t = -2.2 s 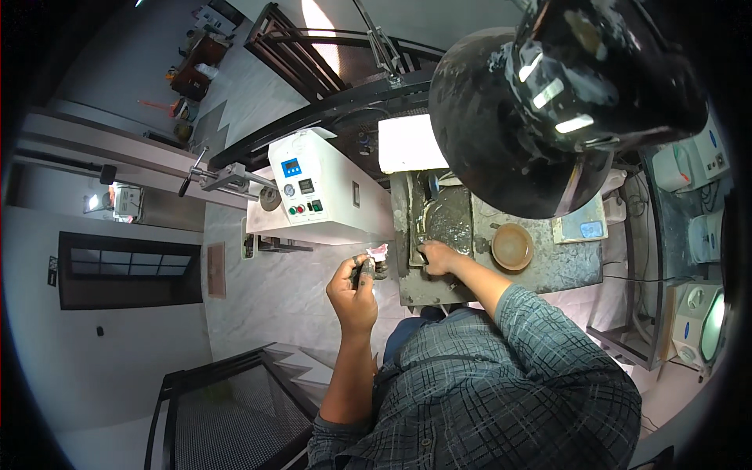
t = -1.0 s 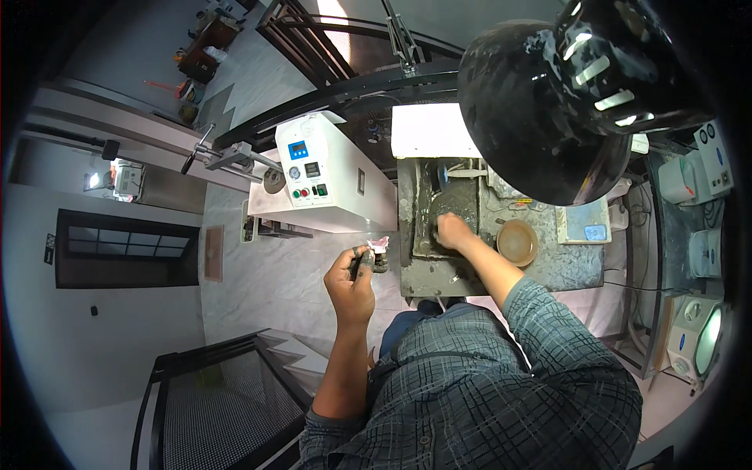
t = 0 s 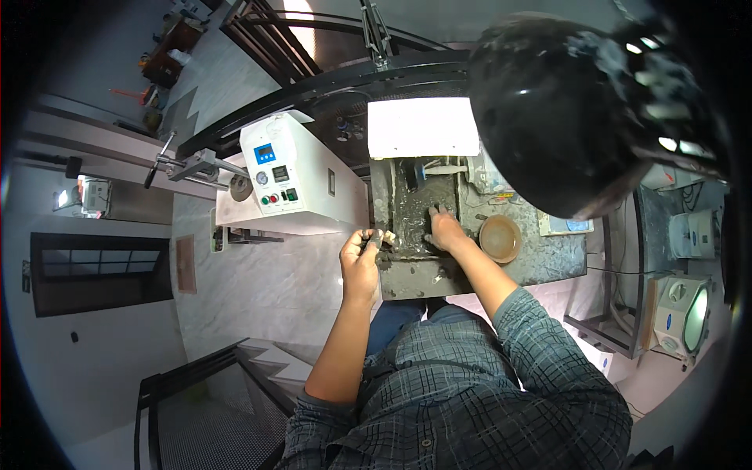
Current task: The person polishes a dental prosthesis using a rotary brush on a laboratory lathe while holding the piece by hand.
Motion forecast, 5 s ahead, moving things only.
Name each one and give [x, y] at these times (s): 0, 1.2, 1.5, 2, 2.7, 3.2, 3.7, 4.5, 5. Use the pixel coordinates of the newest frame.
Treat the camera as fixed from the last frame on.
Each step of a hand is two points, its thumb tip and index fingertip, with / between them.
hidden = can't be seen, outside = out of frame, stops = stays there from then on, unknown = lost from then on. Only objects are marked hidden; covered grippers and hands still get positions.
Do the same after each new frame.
pink and white dental prosthesis: [387, 237] [414, 221] hidden hidden hidden hidden hidden hidden hidden
left hand: [376, 234]/[379, 233] [411, 226]/[412, 215] [418, 221]/[417, 212] [417, 205]/[430, 202] [410, 201]/[423, 200] [410, 202]/[422, 201] [416, 191]/[428, 191] [405, 219]/[410, 209] [406, 215]/[409, 206]
right hand: [426, 238]/[431, 209] [440, 255]/[440, 237] [444, 234]/[447, 212] [449, 232]/[452, 215] [438, 240]/[442, 223] [446, 239]/[449, 223] [440, 239]/[443, 223] stops

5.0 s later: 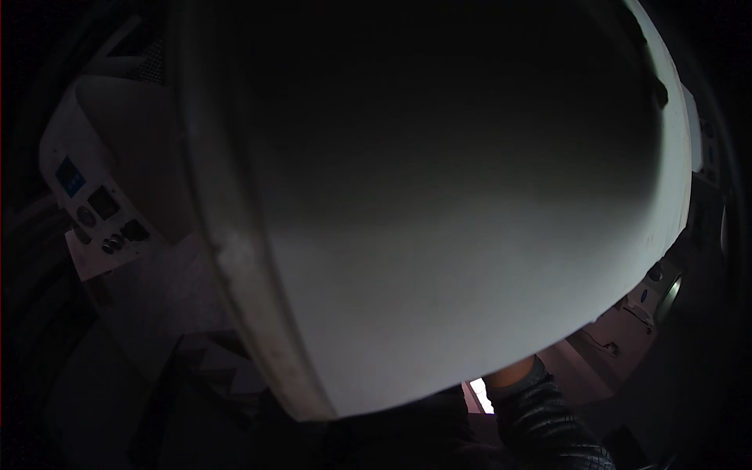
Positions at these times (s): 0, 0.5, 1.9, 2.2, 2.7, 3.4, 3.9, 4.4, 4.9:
left hand: [356, 216]/[359, 195] [390, 181]/[395, 164] [423, 202]/[418, 196] [400, 195]/[406, 179] [392, 183]/[399, 164] [402, 204]/[406, 180] [400, 204]/[398, 173] [400, 200]/[398, 167] [398, 202]/[396, 174]
right hand: [424, 256]/[429, 231] [421, 250]/[427, 226] [444, 205]/[446, 187] [445, 202]/[449, 183] [434, 205]/[441, 196] [448, 208]/[455, 204] [449, 202]/[450, 189] stops

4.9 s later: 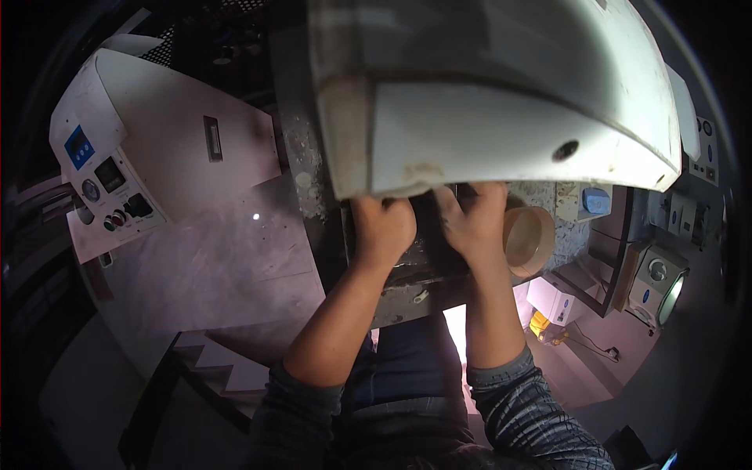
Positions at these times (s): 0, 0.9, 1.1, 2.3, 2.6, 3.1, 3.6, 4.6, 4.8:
left hand: [396, 187]/[395, 159] [405, 186]/[403, 168] [411, 189]/[407, 171] [390, 174]/[393, 143] [385, 175]/[393, 149] [383, 171]/[388, 130] [369, 189]/[375, 157] [390, 171]/[393, 145] [392, 168]/[393, 142]
right hand: [442, 186]/[443, 172] [444, 176]/[439, 160] [442, 175]/[438, 158] [431, 186]/[430, 166] [425, 183]/[425, 168] [421, 182]/[422, 164] [416, 267]/[407, 238] [430, 183]/[431, 178] [432, 180]/[430, 176]

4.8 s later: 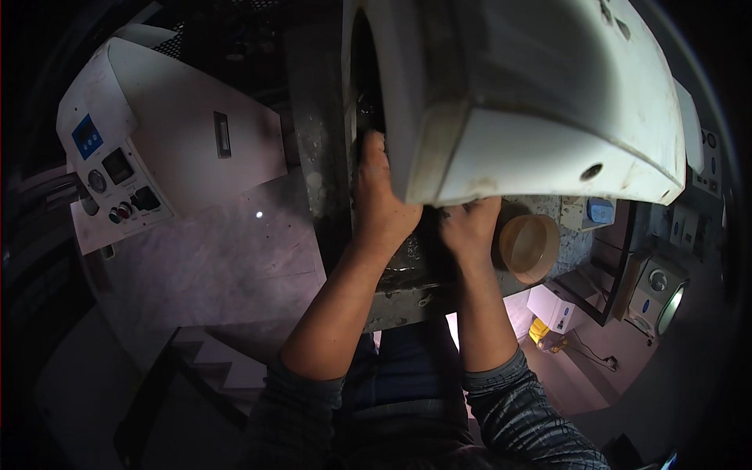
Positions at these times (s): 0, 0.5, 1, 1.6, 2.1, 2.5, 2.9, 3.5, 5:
left hand: [405, 170]/[406, 145] [404, 178]/[410, 153] [401, 171]/[410, 147] [393, 180]/[402, 152] [391, 199]/[389, 169] [396, 204]/[394, 188] [396, 195]/[400, 167] [398, 181]/[401, 147] [398, 176]/[398, 138]
right hand: [444, 184]/[442, 179] [443, 188]/[444, 183] [441, 188]/[442, 183] [439, 188]/[441, 175] [420, 223]/[435, 178] [420, 264]/[414, 243] [446, 206]/[446, 180] [441, 186]/[441, 173] [440, 187]/[441, 170]

